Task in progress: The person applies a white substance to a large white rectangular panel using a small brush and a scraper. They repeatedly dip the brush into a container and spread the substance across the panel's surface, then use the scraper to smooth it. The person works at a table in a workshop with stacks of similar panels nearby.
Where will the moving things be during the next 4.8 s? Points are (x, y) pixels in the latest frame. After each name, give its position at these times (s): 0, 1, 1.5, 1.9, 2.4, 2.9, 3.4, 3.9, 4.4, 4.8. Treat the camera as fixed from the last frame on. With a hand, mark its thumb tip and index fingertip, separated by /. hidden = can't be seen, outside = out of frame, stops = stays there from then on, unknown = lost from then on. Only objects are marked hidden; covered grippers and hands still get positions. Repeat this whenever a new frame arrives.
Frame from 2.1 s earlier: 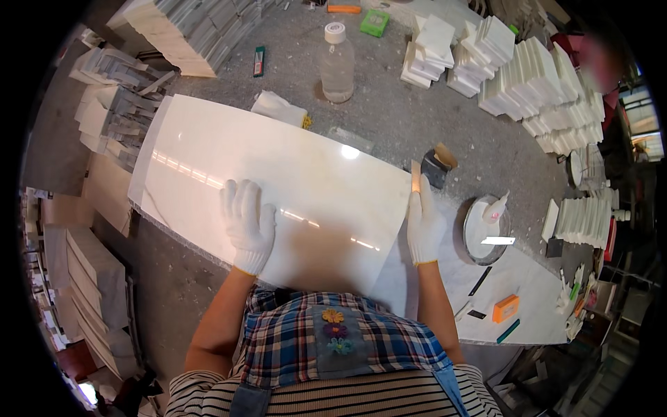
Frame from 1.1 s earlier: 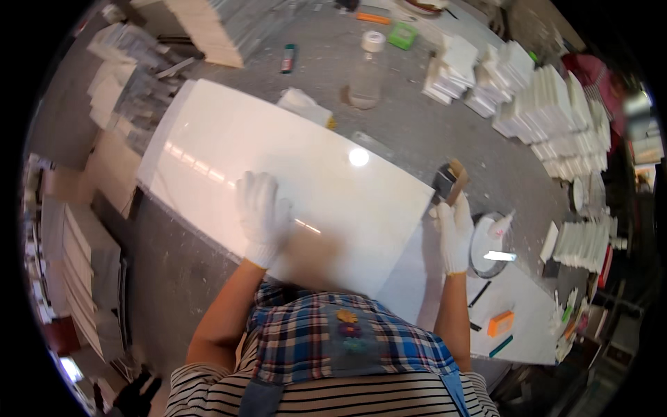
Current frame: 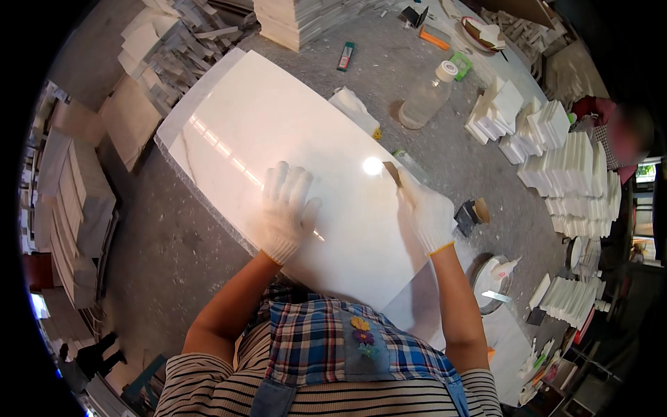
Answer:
flat metal scraper blade: (394, 174) (388, 184) (391, 188) (390, 205) (421, 188) (405, 193) (500, 205) (431, 260) (470, 245) (493, 256)
left hand: (316, 201)/(309, 178) (316, 202)/(310, 179) (316, 201)/(310, 177) (316, 199)/(311, 178) (316, 198)/(311, 180) (315, 199)/(312, 177) (316, 199)/(312, 178) (383, 272)/(387, 241) (396, 288)/(396, 259) (424, 303)/(439, 273)
right hand: (402, 193)/(400, 172) (405, 197)/(395, 180) (403, 208)/(399, 186) (401, 220)/(396, 199) (414, 209)/(425, 183) (398, 214)/(392, 215) (486, 211)/(481, 205) (420, 275)/(402, 267) (465, 257)/(459, 256) (483, 269)/(477, 264)

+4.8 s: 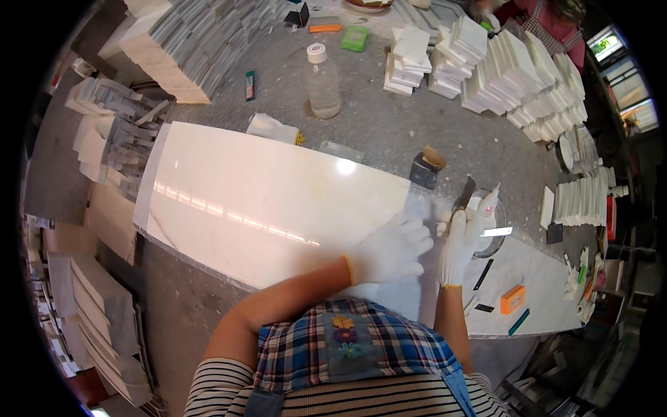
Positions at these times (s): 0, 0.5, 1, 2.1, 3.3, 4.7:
flat metal scraper blade: (465, 194) (460, 193) (421, 217) (347, 263) (326, 267) (337, 265)
small white glue bottle with nozzle: (489, 203) (489, 203) (489, 203) (489, 203) (483, 199) (403, 260)
left hand: (417, 270)/(422, 235) (419, 252)/(419, 218) (364, 287)/(360, 290) (361, 262)/(361, 264) (339, 267)/(343, 274) (348, 271)/(345, 280)
right hand: (459, 212)/(453, 209) (456, 210)/(452, 206) (419, 235)/(419, 227) (360, 282)/(357, 274) (479, 203)/(492, 195) (402, 264)/(409, 255)

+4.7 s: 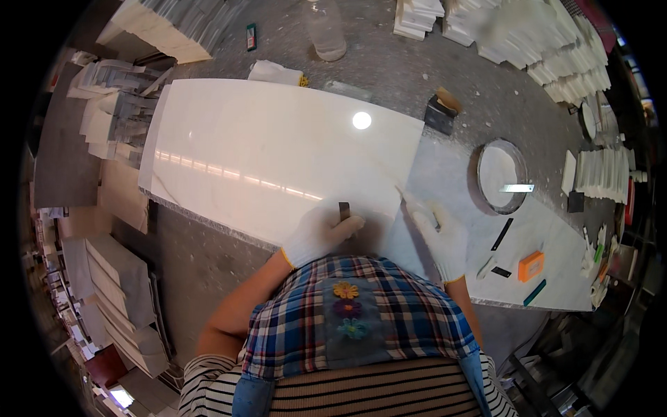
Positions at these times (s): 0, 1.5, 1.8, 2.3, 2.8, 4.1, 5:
flat metal scraper blade: (345, 214) (317, 224) (303, 226) (306, 223) (306, 221) (307, 235) (402, 182)
small white glue bottle with nozzle: (417, 211) (377, 217) (366, 210) (341, 196) (339, 194) (320, 210) (275, 201)
left hand: (357, 219)/(353, 231) (329, 229)/(333, 232) (317, 230)/(320, 239) (318, 224)/(311, 243) (319, 223)/(316, 240) (314, 225)/(332, 222) (295, 217)/(295, 204)
right hand: (416, 214)/(423, 205) (381, 227)/(386, 218) (363, 219)/(371, 204) (340, 205)/(348, 190) (338, 203)/(346, 191) (338, 221)/(336, 201) (415, 197)/(411, 182)

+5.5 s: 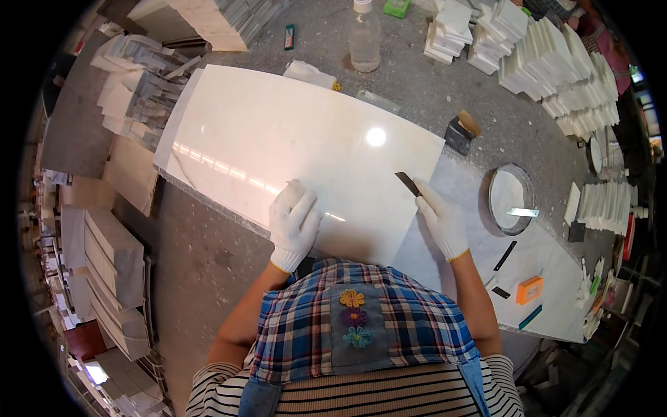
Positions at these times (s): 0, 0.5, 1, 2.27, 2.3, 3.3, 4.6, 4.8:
flat metal scraper blade: (409, 185) (432, 150) (427, 185) (409, 199) (409, 199) (370, 176) (343, 185) (343, 189)
small white glue bottle with nozzle: (295, 193) (295, 193) (296, 194) (296, 194) (295, 194) (280, 188) stops
left hand: (314, 208)/(313, 193) (316, 209)/(314, 193) (313, 210)/(312, 194) (316, 207)/(313, 197) (317, 207)/(313, 198) (297, 199)/(294, 185) (304, 202)/(299, 185) (304, 202)/(299, 185)
right hand: (419, 199)/(417, 181) (424, 166)/(414, 163) (434, 200)/(429, 196) (416, 215)/(417, 194) (416, 216)/(417, 194) (387, 186)/(388, 179) (358, 198)/(354, 184) (361, 201)/(354, 185)

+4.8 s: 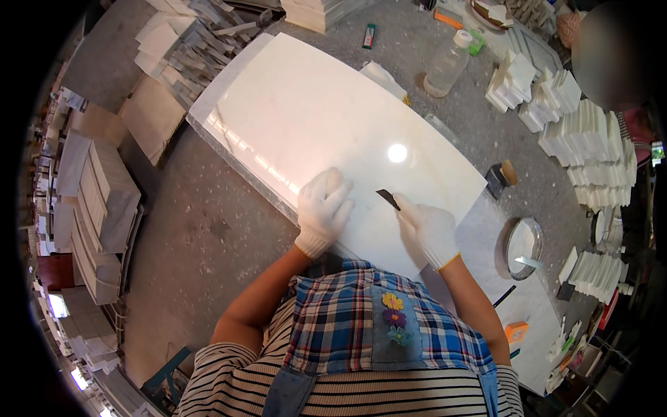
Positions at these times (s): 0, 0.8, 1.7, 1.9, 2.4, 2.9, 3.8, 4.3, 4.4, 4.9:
flat metal scraper blade: (389, 199) hidden (465, 235) (466, 243) (491, 283) stops
small white glue bottle with nozzle: (332, 180) (312, 176) (339, 196) (342, 196) (360, 205) (340, 186) (334, 178) stops
flat metal scraper blade: (527, 262) (527, 262) (527, 262) (527, 262) (527, 262) (525, 257) (397, 194) (391, 190) stops
left hand: (348, 201)/(350, 184) (332, 192)/(333, 175) (355, 215)/(361, 208) (351, 217)/(359, 205) (367, 228)/(374, 216) (352, 206)/(360, 196) (349, 199)/(351, 184) stops
right hand: (400, 215)/(397, 198) (448, 160)/(450, 159) (452, 250)/(444, 244) (453, 256)/(445, 250) (505, 297)/(506, 293) (532, 263)/(536, 253) (410, 209)/(412, 200) (401, 204)/(398, 188) stops

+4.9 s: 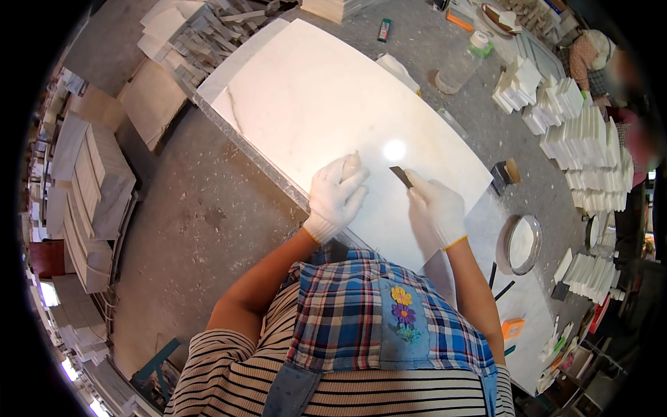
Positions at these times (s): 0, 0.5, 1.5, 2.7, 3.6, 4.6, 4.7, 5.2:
small white glue bottle with nozzle: (350, 167) (350, 167) (345, 166) (344, 162) (348, 171) (373, 177) (378, 176) (385, 176)
flat metal scraper blade: (401, 177) (406, 178) (463, 224) (458, 217) (462, 201) (494, 180) (495, 180) (499, 177)
left hand: (362, 190)/(365, 172) (363, 190)/(365, 173) (357, 186)/(363, 172) (356, 183)/(365, 170) (359, 191)/(366, 178) (372, 197)/(385, 186) (376, 200)/(389, 189) (388, 202)/(397, 190)
right hand: (414, 192)/(409, 176) (417, 190)/(412, 175) (459, 239)/(464, 225) (449, 231)/(453, 214) (457, 219)/(463, 203) (483, 199)/(491, 192) (483, 199)/(491, 190) (484, 196)/(489, 182)

